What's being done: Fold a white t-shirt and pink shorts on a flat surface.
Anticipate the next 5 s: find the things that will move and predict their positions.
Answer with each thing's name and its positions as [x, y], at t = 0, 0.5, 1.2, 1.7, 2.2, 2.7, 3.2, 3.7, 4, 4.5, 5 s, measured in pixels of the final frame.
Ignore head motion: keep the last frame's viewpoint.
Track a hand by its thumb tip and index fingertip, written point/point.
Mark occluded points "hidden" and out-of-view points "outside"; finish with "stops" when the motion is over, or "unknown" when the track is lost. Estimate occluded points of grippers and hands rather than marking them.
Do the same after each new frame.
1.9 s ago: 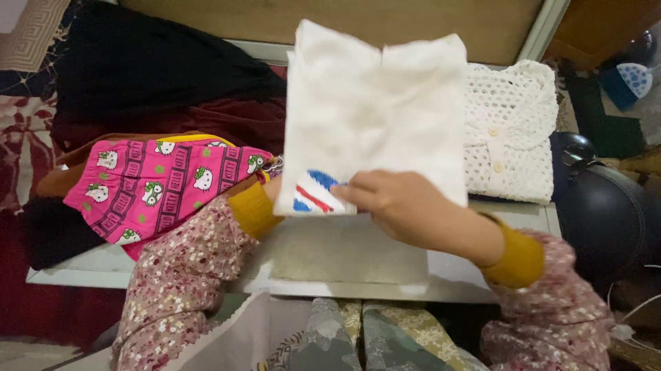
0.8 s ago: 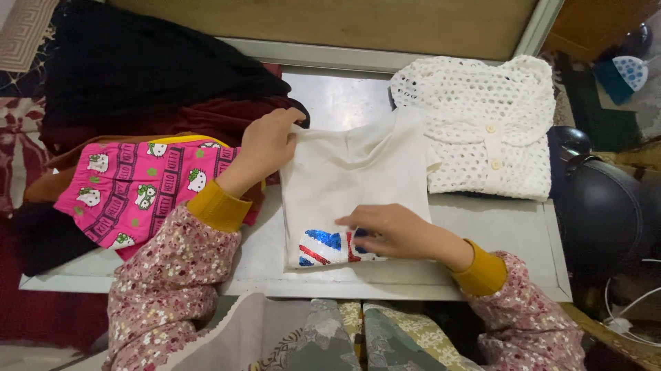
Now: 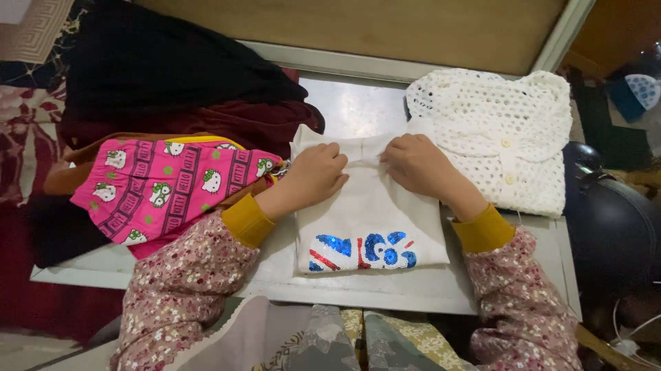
left hand: [345, 178]/[339, 171] [347, 178]/[348, 169] [346, 190]/[352, 170] [340, 189]/[346, 183] [338, 165]/[342, 150] [420, 131]/[414, 116] [409, 119]/[409, 120] [311, 139]/[307, 124] [296, 158]/[294, 131] [292, 160]/[295, 145] [284, 152]/[289, 145]
right hand: [391, 169]/[386, 161] [389, 179]/[391, 158] [390, 179]/[391, 162] [399, 161]/[402, 152] [457, 132]/[458, 124] [429, 161]/[439, 156] [421, 166]/[425, 148] [420, 168]/[429, 140] [420, 166]/[421, 139] stops

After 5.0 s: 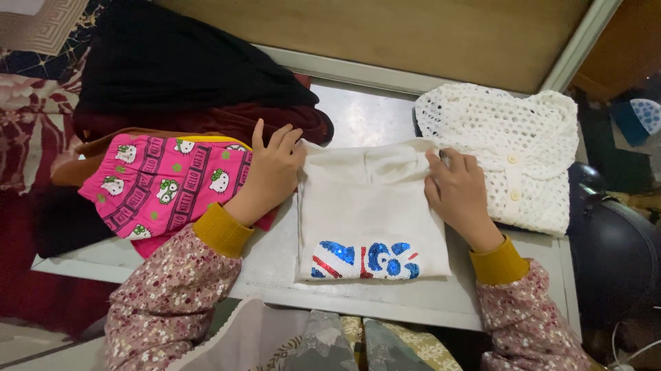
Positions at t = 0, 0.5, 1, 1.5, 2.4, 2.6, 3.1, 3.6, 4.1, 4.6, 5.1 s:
left hand: [295, 157]/[300, 149] [348, 227]/[354, 186] [349, 230]/[353, 185] [349, 229]/[354, 186] [350, 236]/[356, 191] [349, 235]/[356, 191] [349, 234]/[356, 189] [343, 223]/[347, 181] stops
right hand: [429, 179]/[429, 155] [371, 226]/[366, 192] [374, 220]/[373, 180] [380, 213]/[387, 173] [376, 224]/[378, 184] [377, 223]/[379, 184] [386, 212]/[400, 172] [401, 199]/[406, 187] [419, 190]/[425, 184] [415, 190]/[427, 181] [389, 208]/[393, 175]

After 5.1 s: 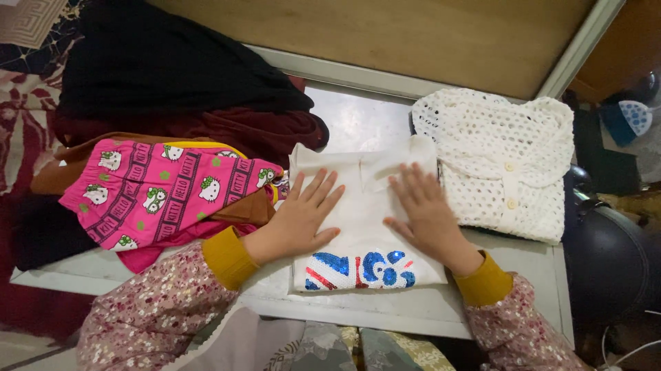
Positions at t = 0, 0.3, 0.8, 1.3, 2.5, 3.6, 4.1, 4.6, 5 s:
white t-shirt with sequin print: [366, 217] [363, 218] [363, 219] [361, 223] [620, 267] [488, 162] stops
left hand: [339, 228]/[346, 188] [338, 230]/[343, 186] [311, 197]/[283, 186] [323, 193]/[319, 181] [500, 256]/[522, 245] [440, 130]/[441, 107] [471, 186]/[472, 138] [471, 186]/[472, 137] [471, 176]/[475, 143]
right hand: [386, 213]/[391, 179] [386, 212]/[391, 177] [411, 189]/[439, 188] [399, 193]/[410, 192] unknown

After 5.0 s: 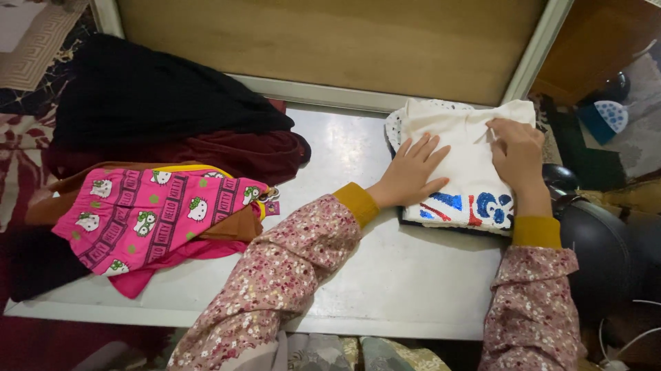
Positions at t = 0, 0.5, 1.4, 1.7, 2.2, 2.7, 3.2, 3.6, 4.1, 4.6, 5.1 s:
left hand: [447, 180]/[448, 149] [447, 180]/[449, 149] [448, 180]/[449, 149] [447, 180]/[448, 149] [426, 156]/[439, 146] [430, 163]/[431, 147] [447, 187]/[444, 142] [448, 194]/[444, 141] [383, 152]/[388, 114] [254, 129]/[246, 100] [256, 130]/[247, 101]
right hand: [500, 146]/[488, 126] [502, 135]/[499, 122] [491, 136]/[481, 122] [505, 132]/[498, 122] [510, 138]/[512, 131] [505, 140]/[508, 120] [504, 138]/[502, 131] [498, 138]/[508, 119] stops

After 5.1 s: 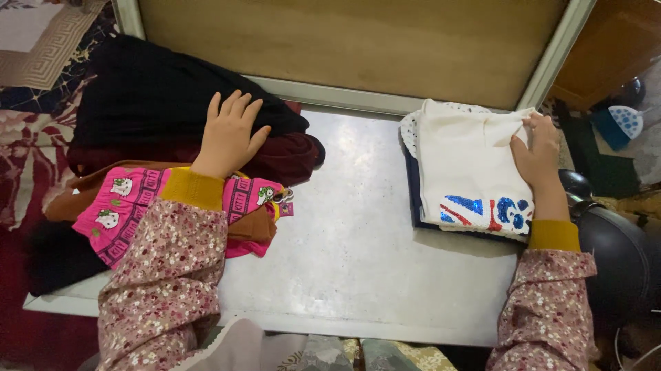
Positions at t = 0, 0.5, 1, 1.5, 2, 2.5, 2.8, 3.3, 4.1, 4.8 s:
pink Hello Kitty shorts: [145, 210] [145, 210] [145, 210] [174, 206] [172, 207] [140, 200] [178, 202] [332, 271] [358, 205] [359, 200]
left hand: [268, 127]/[260, 99] [269, 127]/[260, 100] [279, 150]/[274, 126] [270, 216]/[259, 196] [261, 191]/[255, 195] [147, 164]/[149, 162] [98, 204]/[97, 199] [266, 178]/[274, 170] [349, 262]/[369, 233] [345, 274]/[372, 238]
right hand: [516, 138]/[524, 122] [518, 137]/[525, 120] [516, 138]/[523, 121] [519, 137]/[526, 120] [517, 138]/[524, 122] [519, 133]/[528, 121] [559, 115]/[570, 90] [362, 270]/[342, 230] [362, 214]/[368, 183] [361, 215]/[366, 182]

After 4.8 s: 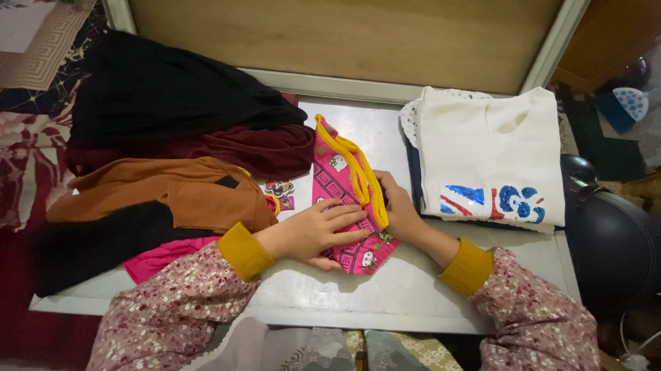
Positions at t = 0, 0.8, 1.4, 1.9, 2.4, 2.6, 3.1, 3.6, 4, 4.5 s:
pink Hello Kitty shorts: [349, 199] [350, 198] [345, 177] [345, 175] [347, 177] [347, 178] [353, 171] [353, 172] [346, 176] [334, 186]
left hand: [343, 271]/[370, 234] [342, 263]/[367, 236] [343, 232]/[351, 218] [338, 222]/[335, 214] [337, 230]/[341, 225] [338, 230]/[344, 224] [335, 222]/[345, 204] [338, 225]/[345, 205] [332, 221]/[338, 210] [302, 203]/[309, 191]
right hand: [358, 211]/[363, 177] [359, 207]/[364, 175] [379, 202]/[381, 166] [354, 239]/[363, 179] [361, 206]/[381, 168] [366, 199]/[381, 168] [378, 183]/[384, 165] [374, 187]/[384, 164] [355, 223]/[365, 172] [352, 215]/[361, 182]

